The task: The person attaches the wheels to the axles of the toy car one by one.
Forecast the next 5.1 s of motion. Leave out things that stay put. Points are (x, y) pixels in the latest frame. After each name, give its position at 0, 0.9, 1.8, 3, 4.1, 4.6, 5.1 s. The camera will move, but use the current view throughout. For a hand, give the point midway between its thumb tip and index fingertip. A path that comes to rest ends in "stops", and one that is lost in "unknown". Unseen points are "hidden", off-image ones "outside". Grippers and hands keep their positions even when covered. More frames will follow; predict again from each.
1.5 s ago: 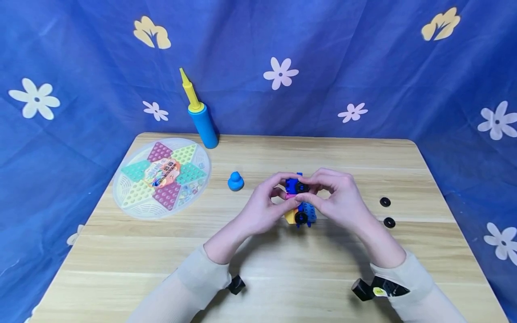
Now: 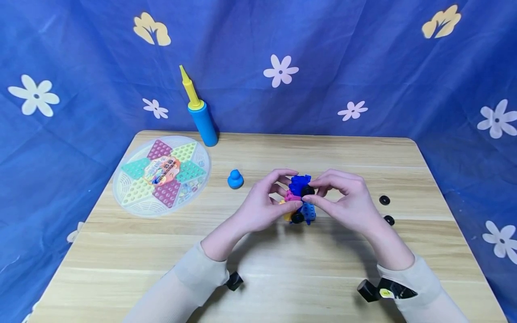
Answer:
yellow, pink and dark blue block car: (295, 197) (293, 200) (304, 182) (302, 154) stops
black toy wheel: (308, 191) hidden hidden (312, 162) stops
left hand: (286, 189) (286, 202) (281, 183) (280, 152) (277, 156) (284, 181) (292, 196)
right hand: (294, 194) (288, 202) (302, 183) (297, 153) (315, 159) (330, 177) (341, 198)

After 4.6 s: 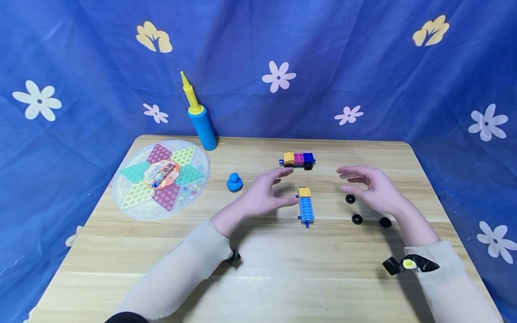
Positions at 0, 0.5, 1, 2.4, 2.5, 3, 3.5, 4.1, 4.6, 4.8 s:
light blue and yellow block car: (305, 205) (305, 205) (306, 205) (296, 201) (295, 201) (290, 202) (289, 202) (289, 196) stops
black toy wheel: (357, 219) (357, 219) (357, 219) (345, 213) (342, 211) (327, 209) (320, 209) (309, 210) (307, 213) (307, 214)
left hand: (282, 184) (290, 198) (296, 202) (287, 200) (287, 201) stops
right hand: (327, 179) (338, 200) (342, 215) (330, 215) (327, 215) (313, 213) (306, 213) (297, 214) (294, 216) (292, 217)

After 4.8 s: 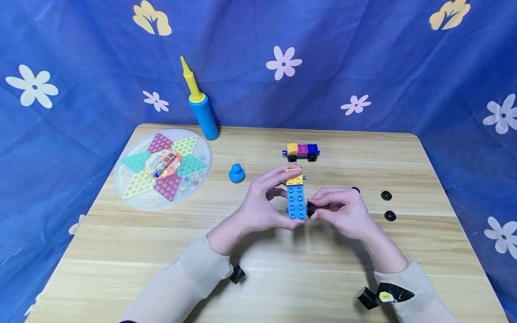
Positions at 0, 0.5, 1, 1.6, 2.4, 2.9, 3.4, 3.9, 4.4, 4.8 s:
black toy wheel: (311, 209) (309, 212) (310, 206) (310, 206) (305, 208) (310, 209) (312, 217) (310, 218) (306, 219) (301, 217)
left hand: (287, 197) (288, 200) (287, 196) (287, 197) (285, 197) (288, 197) (291, 200) (288, 199) (288, 186) (289, 187)
right hand: (296, 211) (294, 216) (297, 207) (296, 206) (295, 209) (294, 211) (296, 224) (300, 224) (297, 225) (293, 224)

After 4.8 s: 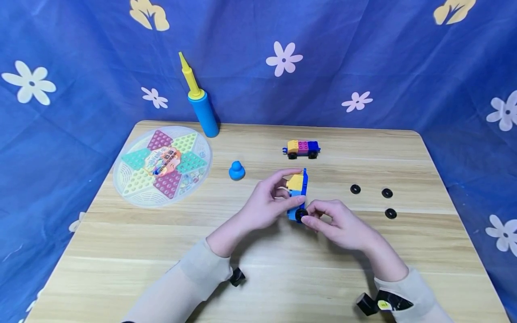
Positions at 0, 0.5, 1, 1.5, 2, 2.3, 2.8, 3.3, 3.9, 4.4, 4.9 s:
light blue and yellow block car: (297, 196) (292, 194) (287, 194) (285, 194) (285, 194) (285, 194) (286, 194) (290, 194) (297, 197) stops
black toy wheel: (301, 215) (297, 213) (293, 212) (290, 212) (289, 212) (290, 213) (291, 213) (296, 213) (302, 216) stops
black toy wheel: (391, 214) (391, 214) (391, 214) (391, 214) (391, 214) (391, 213) (382, 198) (359, 194) (330, 194) (312, 192) (308, 195)
left hand: (290, 185) (284, 183) (280, 184) (277, 184) (277, 184) (276, 185) (278, 184) (282, 183) (289, 187) (292, 189) (291, 191)
right hand: (293, 222) (303, 214) (332, 200) (360, 200) (375, 212) (375, 212) (364, 199) (340, 194) (310, 194) (295, 192) (291, 192)

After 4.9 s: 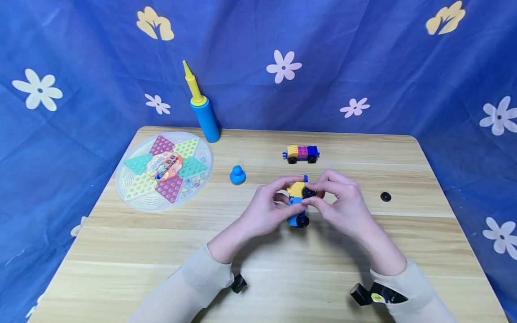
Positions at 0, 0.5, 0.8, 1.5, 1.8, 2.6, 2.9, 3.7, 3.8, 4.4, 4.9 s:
light blue and yellow block car: (298, 203) (299, 205) (298, 205) (301, 205) (301, 203) (299, 202) (298, 204) (304, 191) (301, 191) (291, 189) (283, 186)
black toy wheel: (303, 221) (304, 224) (303, 224) (304, 222) (303, 222) (288, 214) (283, 211) hidden hidden hidden (283, 169)
black toy wheel: (309, 193) (308, 194) (307, 194) (311, 194) (313, 195) (314, 211) hidden hidden hidden hidden (295, 193)
left hand: (291, 194) (292, 196) (292, 197) (295, 196) (294, 194) (291, 203) (288, 204) (276, 180) (276, 179) (272, 174) (265, 175)
right hand: (291, 194) (292, 195) (290, 197) (294, 197) (297, 198) (294, 202) (291, 206) (302, 202) (299, 203) (290, 210) (317, 199)

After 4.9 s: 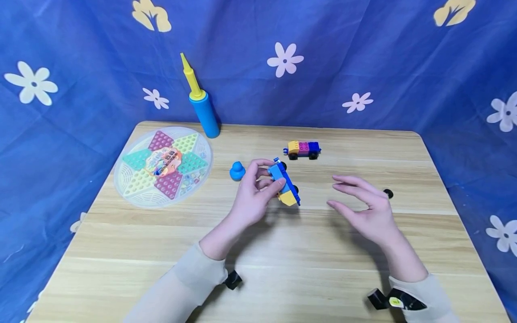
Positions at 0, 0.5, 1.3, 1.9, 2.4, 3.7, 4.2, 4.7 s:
light blue and yellow block car: (284, 183) (283, 185) (283, 190) (286, 191) (287, 191) (292, 190) stops
black toy wheel: (284, 166) (287, 168) (289, 172) (292, 174) (293, 175) (298, 173) hidden hidden
black toy wheel: (296, 190) (292, 193) (292, 199) (296, 201) (296, 203) hidden hidden hidden
black toy wheel: (357, 190) (357, 190) (355, 188) (339, 185) (328, 189) (305, 206) stops
left hand: (266, 172) (268, 173) (271, 178) (275, 178) (277, 178) (282, 177) stops
right hand: (319, 197) (342, 187) (339, 188) (324, 186) (311, 190) (286, 210) stops

